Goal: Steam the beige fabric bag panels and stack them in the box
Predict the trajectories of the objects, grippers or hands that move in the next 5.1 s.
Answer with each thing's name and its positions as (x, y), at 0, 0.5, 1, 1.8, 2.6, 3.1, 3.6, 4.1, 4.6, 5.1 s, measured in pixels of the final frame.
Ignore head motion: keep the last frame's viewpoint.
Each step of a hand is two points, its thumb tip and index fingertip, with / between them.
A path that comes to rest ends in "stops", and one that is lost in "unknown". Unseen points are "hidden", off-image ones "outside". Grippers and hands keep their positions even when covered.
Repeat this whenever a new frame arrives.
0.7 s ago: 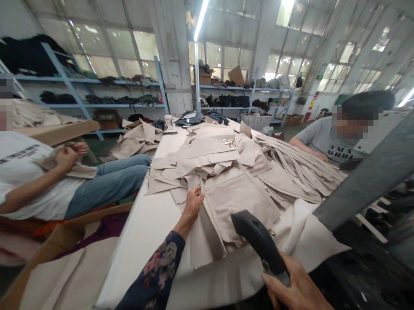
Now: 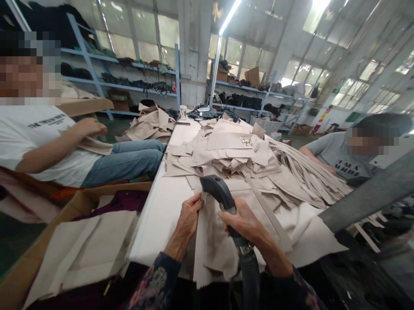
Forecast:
black handheld steamer nozzle: (223, 196) (264, 218) (279, 231) (268, 230) (292, 252) (273, 251) (233, 214) (247, 203) (230, 199) (222, 212)
beige zippered bag panel: (217, 237) (188, 226) (208, 225) (204, 232) (199, 197) (182, 237) (173, 231) (175, 230) (174, 230) (186, 238)
left hand: (207, 201)/(208, 192) (161, 190)/(161, 180) (182, 197)/(185, 190) (184, 267)/(188, 269) (177, 205)/(199, 175) (211, 243)/(212, 229) (210, 230)/(210, 214) (209, 230)/(210, 214) (206, 229)/(207, 215) (176, 202)/(179, 198)
right hand: (222, 215)/(224, 214) (263, 245)/(269, 247) (281, 262)/(286, 261) (271, 262)/(279, 270) (298, 297)/(304, 304) (278, 285)/(282, 288) (235, 230)/(236, 230) (246, 219)/(249, 219) (230, 213)/(232, 214) (226, 234)/(229, 235)

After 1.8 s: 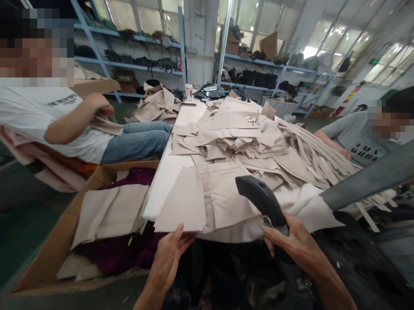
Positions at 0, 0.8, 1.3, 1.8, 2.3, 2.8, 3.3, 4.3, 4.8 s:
black handheld steamer nozzle: (263, 199) (282, 216) (266, 218) (232, 187) (247, 177) (231, 174) (221, 183) (197, 194) (250, 185)
beige zippered bag panel: (204, 198) (194, 156) (184, 200) (178, 200) (180, 199) (180, 199) (190, 205) (188, 234) (188, 198)
left hand: (187, 225)/(191, 228) (177, 170)/(197, 144) (211, 210)/(213, 199) (211, 201)/(212, 188) (211, 201)/(212, 188) (207, 199)/(209, 189) (180, 175)/(183, 172) (179, 200)/(182, 185) (165, 177)/(166, 164)
right hand: (262, 224)/(269, 231) (282, 249)/(287, 255) (268, 243)/(271, 245) (233, 201)/(235, 201) (245, 191)/(247, 192) (230, 186)/(232, 187) (223, 201)/(226, 202) (202, 216)/(202, 212) (250, 210)/(256, 212)

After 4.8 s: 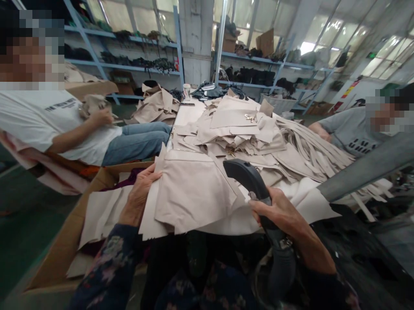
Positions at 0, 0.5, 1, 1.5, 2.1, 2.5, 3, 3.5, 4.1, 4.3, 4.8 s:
black handheld steamer nozzle: (249, 179) (267, 191) (260, 195) (216, 190) (215, 180) (228, 167) (214, 183) (228, 164) (235, 181) (236, 183) (221, 186)
beige zippered bag panel: (191, 194) (185, 186) (181, 179) (178, 180) (178, 181) (180, 179) (176, 175) (179, 177) (179, 188) (186, 192) (190, 226)
right hand: (249, 202)/(255, 204) (266, 215)/(271, 219) (260, 218)/(264, 220) (219, 209)/(221, 206) (217, 196)/(219, 195) (226, 184)/(230, 185) (221, 201)/(222, 199) (227, 181)/(232, 182) (236, 202)/(237, 200) (238, 205)/(238, 201) (226, 209)/(226, 204)

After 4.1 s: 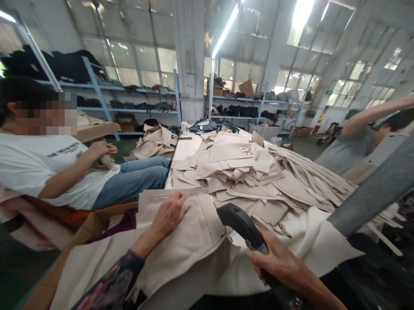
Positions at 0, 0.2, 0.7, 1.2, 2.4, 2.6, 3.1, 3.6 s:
black handheld steamer nozzle: (243, 225) (244, 226) (230, 235) (298, 269) (226, 237) (233, 217) (218, 239) (224, 233)
beige zippered bag panel: (181, 237) (188, 240) (199, 297) (132, 229) (175, 244) (176, 245) (172, 246) (173, 247)
left hand: (190, 208)/(191, 204) (189, 195)/(187, 197) (210, 249)/(211, 252) (141, 174)/(141, 163) (193, 239)/(194, 231) (192, 237)/(194, 231) (190, 234)/(192, 233) (192, 237)/(191, 233)
right hand: (249, 253)/(249, 249) (251, 256)/(250, 251) (239, 266)/(238, 259) outside (235, 262)/(236, 258) (237, 239)/(239, 237) (225, 264)/(225, 259) (230, 258)/(231, 254)

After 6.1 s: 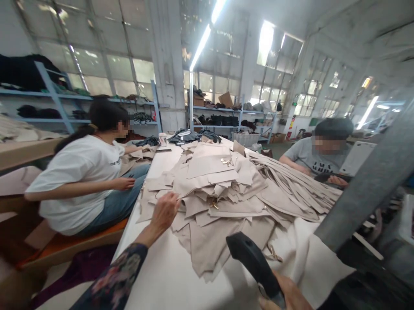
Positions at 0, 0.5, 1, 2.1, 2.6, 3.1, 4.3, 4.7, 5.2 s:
black handheld steamer nozzle: (254, 260) hidden hidden (261, 234) (247, 253) (273, 230) (262, 227) (292, 262) (264, 275)
beige bag panel with gold clasps: (208, 165) (209, 166) (203, 204) (208, 227) (208, 230) (210, 228) (208, 228) (211, 233) (207, 235)
left hand: (180, 200)/(179, 199) (204, 188)/(209, 187) (179, 271)/(190, 268) (203, 233)/(210, 221) (205, 234)/(211, 221) (205, 234)/(211, 222) (205, 234)/(211, 223) (214, 253)/(219, 241) (221, 279)/(223, 263)

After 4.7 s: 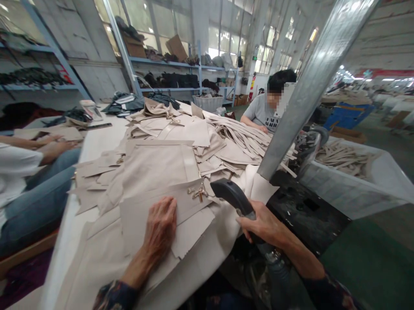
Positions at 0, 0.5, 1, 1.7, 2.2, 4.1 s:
black handheld steamer nozzle: (233, 196) (213, 212) (211, 224) (231, 215) (191, 202) (149, 249)
beige bag panel with gold clasps: (167, 196) (162, 199) (162, 200) (162, 202) (144, 197) (96, 298)
left hand: (172, 211)/(177, 201) (183, 227)/(183, 216) (179, 220)/(182, 216) (172, 207)/(180, 210) (163, 199)/(174, 183) (29, 258)/(54, 240)
right hand: (239, 219)/(241, 219) (222, 235)/(223, 231) (221, 248)/(220, 243) (238, 243)/(241, 242) (197, 230)/(199, 224) (156, 286)/(160, 277)

